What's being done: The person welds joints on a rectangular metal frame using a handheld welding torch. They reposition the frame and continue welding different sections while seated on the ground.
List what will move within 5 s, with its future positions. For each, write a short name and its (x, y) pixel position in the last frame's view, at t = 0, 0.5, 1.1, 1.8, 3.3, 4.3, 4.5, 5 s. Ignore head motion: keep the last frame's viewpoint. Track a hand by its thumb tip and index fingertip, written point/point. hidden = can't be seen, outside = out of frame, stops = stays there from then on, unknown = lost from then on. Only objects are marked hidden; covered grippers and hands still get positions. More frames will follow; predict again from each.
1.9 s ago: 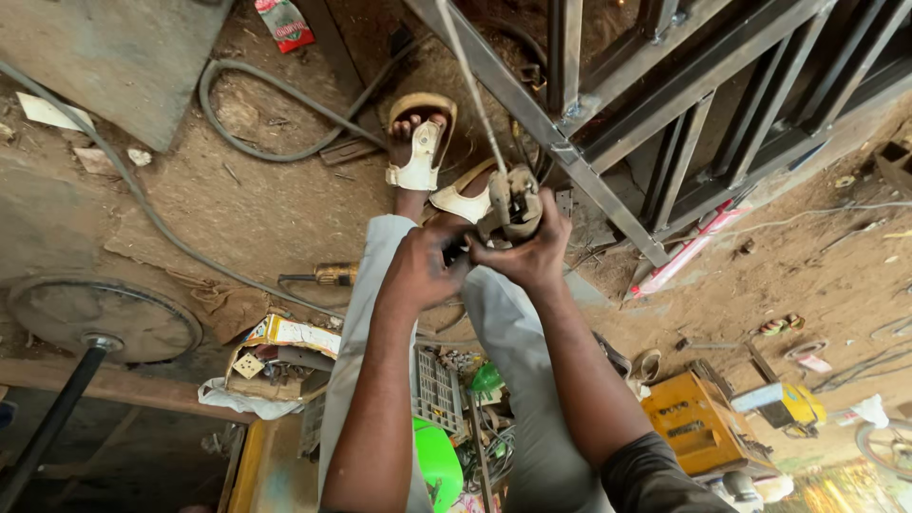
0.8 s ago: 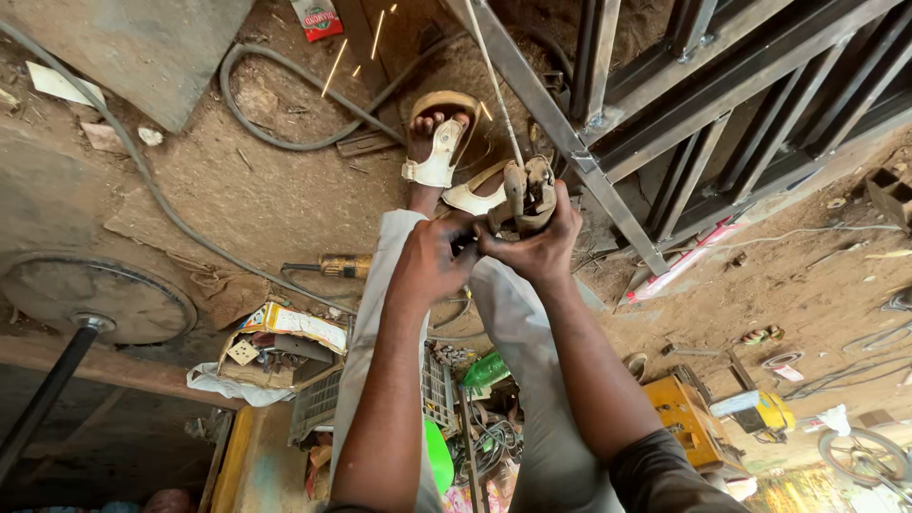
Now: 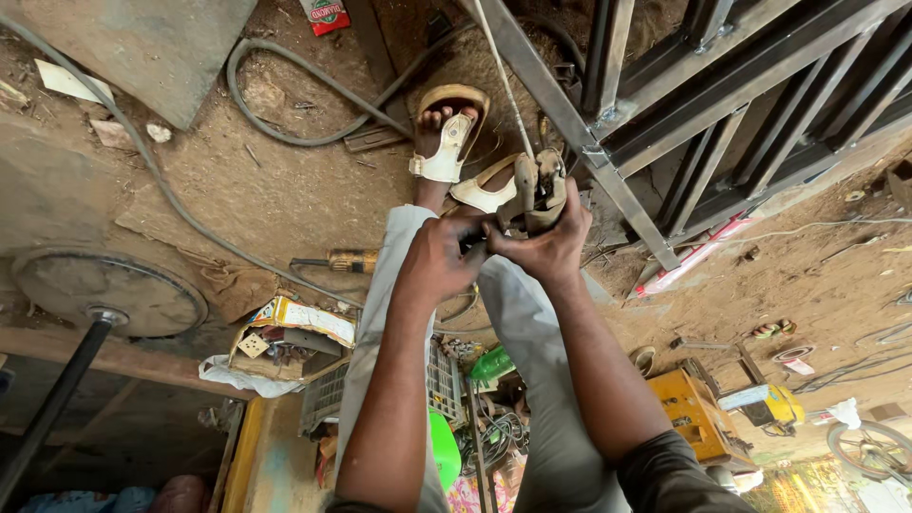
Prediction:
right hand: (487, 224)/(539, 184) (490, 222)/(538, 179) (488, 217)/(537, 171) (485, 221)/(533, 169) (479, 215)/(529, 164) (476, 219)/(526, 171) (478, 220)/(525, 183) (490, 221)/(538, 178)

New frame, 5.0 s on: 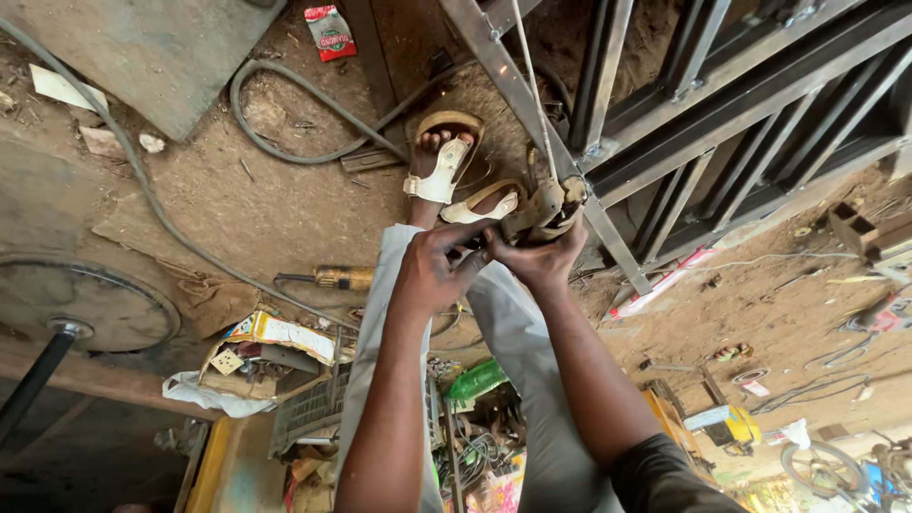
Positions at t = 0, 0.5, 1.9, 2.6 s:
welding electrode holder with rod: (549, 208) (583, 197) (621, 217) (764, 185)
left hand: (485, 253)/(489, 219) (512, 238)/(514, 206) unknown
right hand: (494, 231)/(543, 193) (525, 219)/(584, 175) (453, 190)/(517, 185) (665, 161)/(716, 164)

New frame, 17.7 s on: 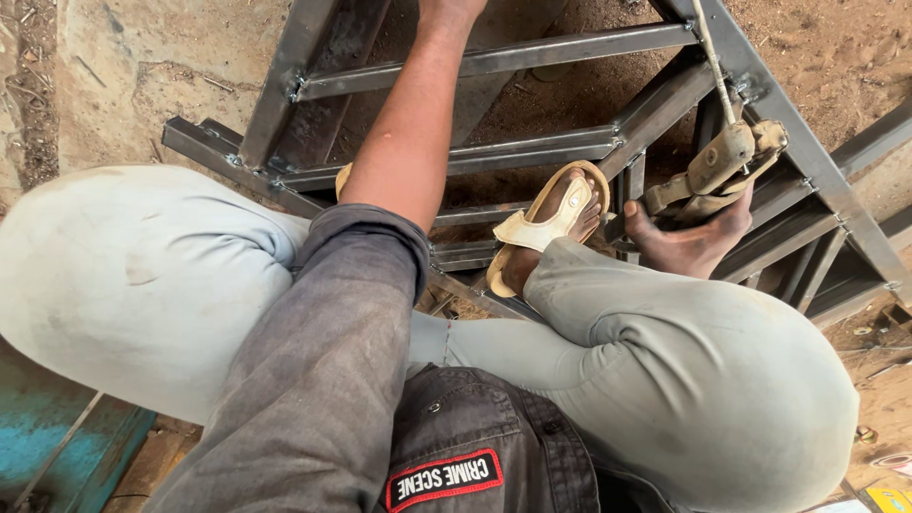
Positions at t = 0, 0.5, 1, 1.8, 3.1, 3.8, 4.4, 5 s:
welding electrode holder with rod: (724, 168) (731, 154) (807, 103) outside (472, 44) (475, 40) (475, 46) (473, 49)
right hand: (638, 207)/(734, 171) (635, 197)/(737, 163) (674, 150)/(807, 90) (569, 104)/outside (461, 108)/(471, 28) (464, 104)/(474, 25) (466, 114)/(481, 40) (466, 117)/(472, 28)

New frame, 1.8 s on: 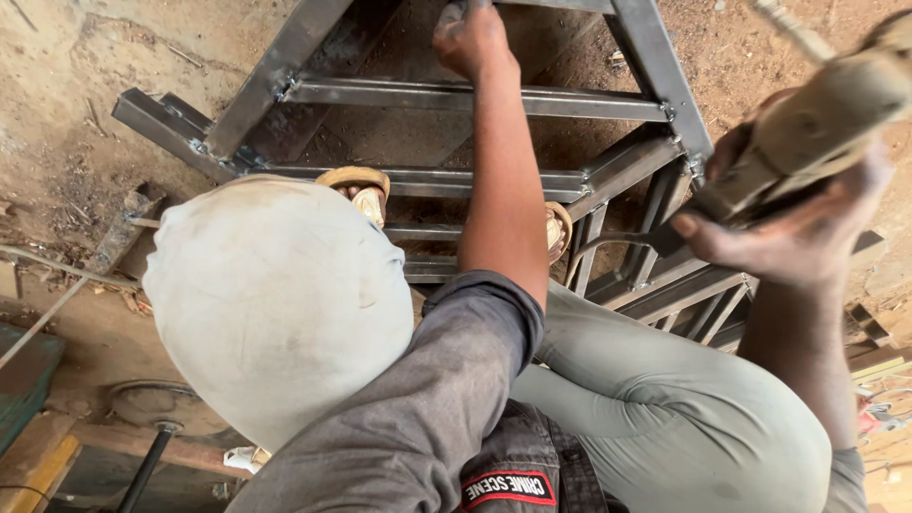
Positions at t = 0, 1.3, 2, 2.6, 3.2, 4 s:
welding electrode holder with rod: (805, 135) (592, 124) (594, 120) (588, 122) stops
short square steel tube: (534, 3) hidden hidden hidden hidden outside
left hand: outside/(484, 12) outside/(490, 3) stops
right hand: (694, 212)/(785, 113) (565, 177)/(594, 110) (568, 173)/(596, 107) (564, 180)/(594, 118) (562, 182)/(591, 107) (560, 179)/(590, 115)

